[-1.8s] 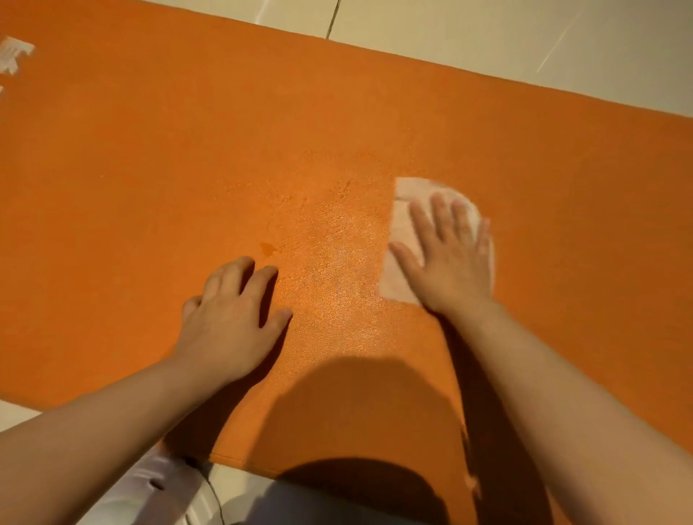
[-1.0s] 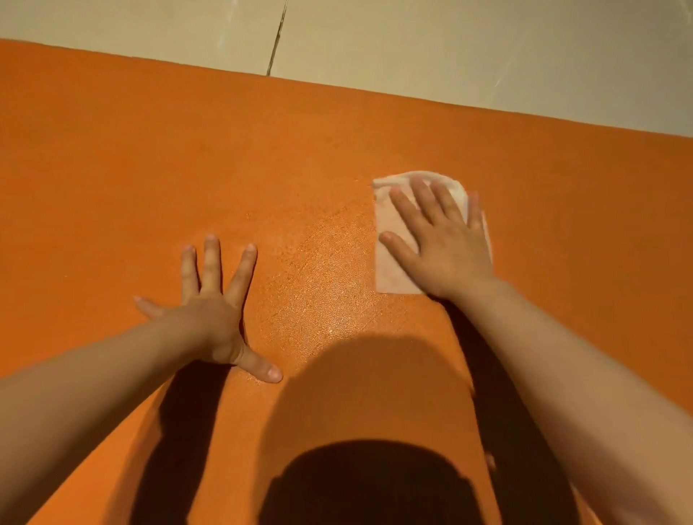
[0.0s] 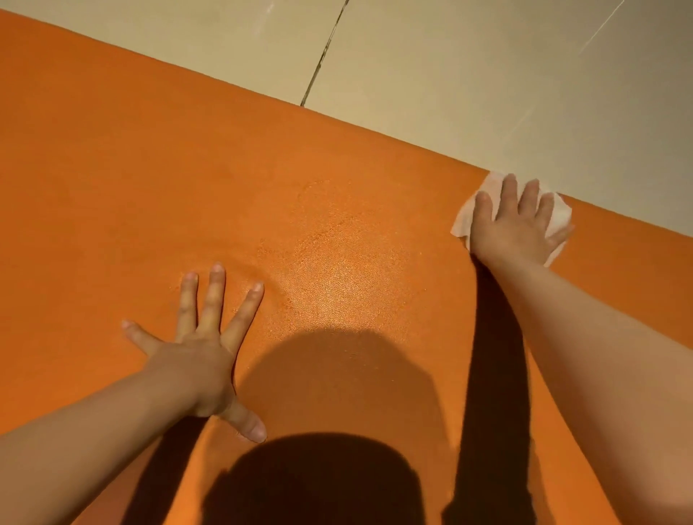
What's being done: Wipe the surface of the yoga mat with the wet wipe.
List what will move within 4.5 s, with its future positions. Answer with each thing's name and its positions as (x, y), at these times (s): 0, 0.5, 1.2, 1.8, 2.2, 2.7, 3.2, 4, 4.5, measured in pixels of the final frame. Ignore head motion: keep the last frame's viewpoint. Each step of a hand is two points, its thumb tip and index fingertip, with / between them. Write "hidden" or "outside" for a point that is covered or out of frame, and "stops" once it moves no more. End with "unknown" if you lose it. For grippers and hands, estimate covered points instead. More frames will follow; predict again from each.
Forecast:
white wet wipe: (512, 220) (537, 241) (465, 353) outside outside outside outside outside outside
left hand: (275, 454)/(256, 280) (274, 458)/(261, 283) (255, 473)/(224, 332) outside/(172, 502) outside outside outside outside outside
right hand: (483, 197)/(512, 179) (501, 226)/(535, 204) (431, 347)/(466, 308) outside/(191, 468) outside outside outside outside outside

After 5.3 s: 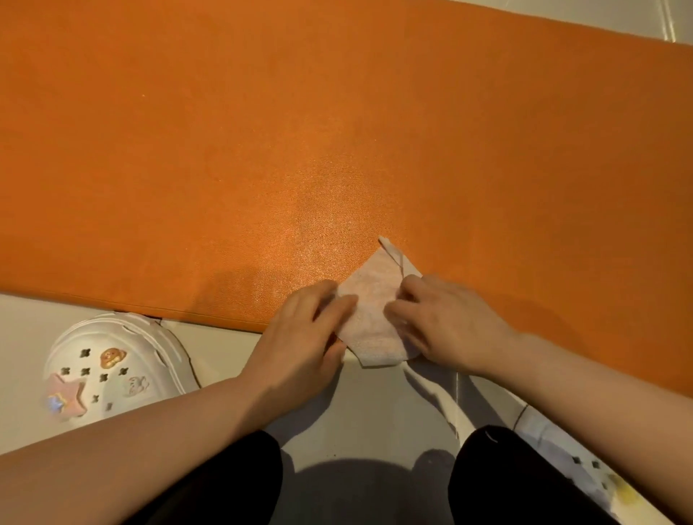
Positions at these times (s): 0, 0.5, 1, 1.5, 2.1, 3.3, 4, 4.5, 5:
white wet wipe: (376, 308) (382, 306) (416, 293) (429, 290) (303, 253) (442, 180) (464, 147) (389, 224) (406, 253)
left hand: (340, 336)/(352, 296) (344, 362)/(357, 337) (379, 325)/(384, 303) (450, 328)/(470, 295) (347, 247)/(326, 218) (469, 187)/(463, 158) (330, 168)/(322, 148) (327, 162)/(317, 139) (330, 166)/(320, 139)
right hand: (401, 327)/(397, 321) (423, 333)/(391, 301) (501, 282)/(496, 252) (530, 306)/(511, 260) (502, 303)/(502, 271) (501, 134)/(497, 124) (447, 136)/(454, 114) (366, 239)/(361, 209) (372, 254)/(393, 227)

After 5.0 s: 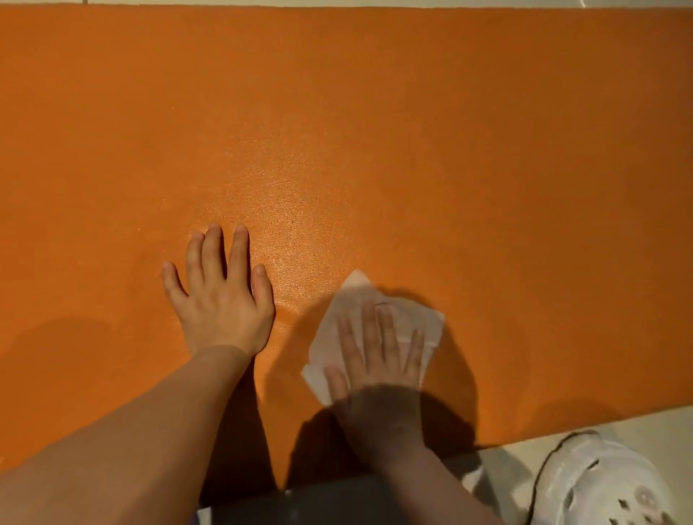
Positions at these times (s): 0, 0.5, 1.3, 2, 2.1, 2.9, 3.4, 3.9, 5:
white wet wipe: (372, 344) (489, 335) (423, 192) (420, 76) (353, 71) (359, 96) (493, 168) (339, 240) (490, 396)
left hand: (254, 266)/(233, 230) (252, 263)/(231, 226) (253, 261)/(232, 228) (249, 263)/(229, 229) (251, 266)/(230, 227) (252, 269)/(232, 233) (251, 266)/(230, 232) (251, 266)/(234, 232) outside/(205, 498)
right hand: (334, 361)/(350, 312) (459, 313)/(491, 281) (384, 183)/(404, 150) (386, 58)/(409, 33) (315, 59)/(331, 29) (319, 90)/(333, 57) (464, 150)/(493, 127) (295, 255)/(302, 211) (446, 393)/(470, 343)

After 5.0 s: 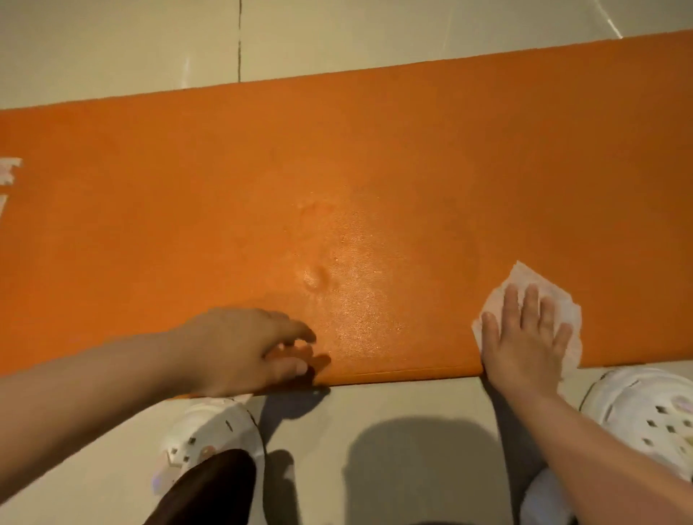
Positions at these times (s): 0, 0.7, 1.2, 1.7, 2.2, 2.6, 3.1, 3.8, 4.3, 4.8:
white wet wipe: (528, 323) (381, 272) (300, 299) (425, 217) (318, 243) (414, 170) (366, 133) (359, 95) (364, 117) (466, 136)
left hand: (308, 360)/(320, 333) (231, 322)/(218, 293) (236, 282)/(223, 262) (227, 288)/(221, 260) (236, 247)/(223, 229) (265, 211)/(220, 190) (269, 209)/(225, 190) (267, 192)/(225, 183) (267, 209)/(225, 188) (266, 215)/(224, 189)
right hand: (489, 315)/(510, 288) (346, 278)/(357, 243) (260, 311)/(264, 273) (395, 211)/(418, 190) (286, 253)/(282, 224) (378, 169)/(397, 150) (335, 138)/(343, 114) (327, 96)/(337, 73) (333, 121)/(347, 96) (436, 134)/(458, 116)

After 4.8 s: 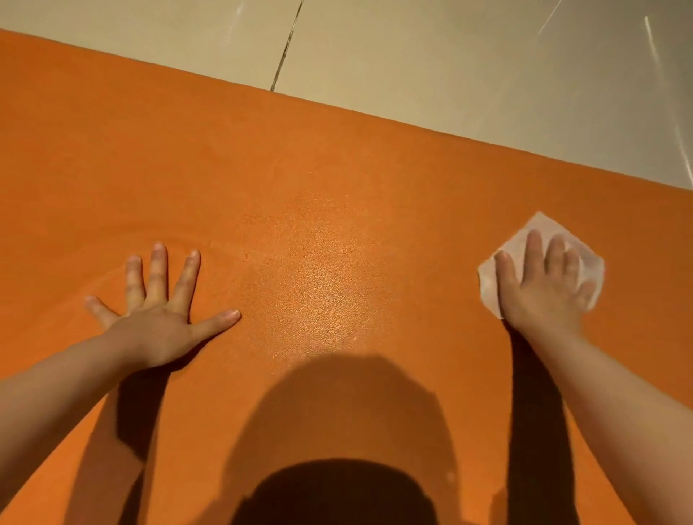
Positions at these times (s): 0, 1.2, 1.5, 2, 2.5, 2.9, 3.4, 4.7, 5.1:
white wet wipe: (540, 271) (549, 411) (302, 481) (539, 523) outside outside outside outside outside
orange yoga mat: (412, 325) (412, 325) (412, 325) (412, 325) (412, 325) (412, 325) (419, 321) (549, 381) (524, 426)
left hand: (241, 312)/(194, 250) (186, 481)/(195, 424) outside/(196, 474) outside outside outside outside outside outside
right hand: (503, 257)/(534, 236) (498, 392)/(541, 367) (234, 516)/(262, 433) outside/(516, 460) outside outside outside outside outside

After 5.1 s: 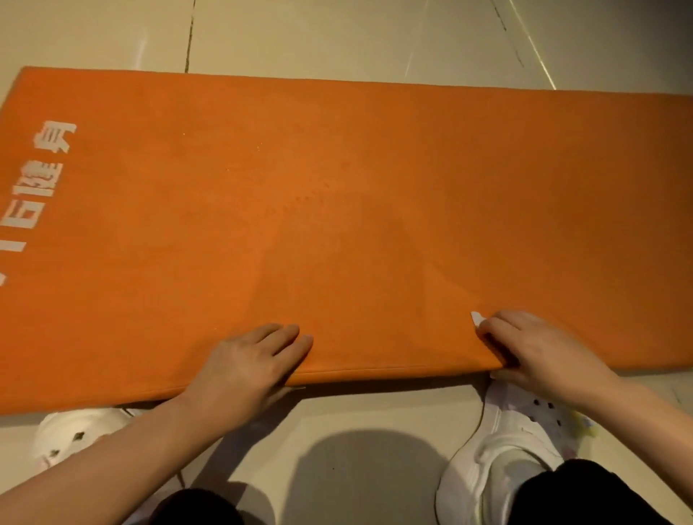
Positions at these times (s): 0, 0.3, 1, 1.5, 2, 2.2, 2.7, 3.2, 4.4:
white wet wipe: (480, 322) (465, 342) (349, 311) (343, 287) (370, 335) (373, 330) (369, 314) (369, 320) (352, 333)
orange yoga mat: (406, 222) (402, 223) (391, 216) stops
left hand: (298, 383)/(300, 343) (317, 396)/(303, 342) (331, 296)/(335, 298) (320, 280)/(326, 281) (303, 295)/(300, 274) (337, 350)/(343, 329) (332, 369)/(336, 350) (340, 386)/(352, 378) (289, 355)/(291, 326)
right hand: (493, 383)/(477, 338) (468, 343)/(437, 331) (376, 282)/(374, 285) (388, 259)/(376, 254) (397, 298)/(385, 277) (399, 288)/(405, 310) (416, 277)/(433, 303) (395, 356)/(407, 357) (321, 350)/(317, 303)

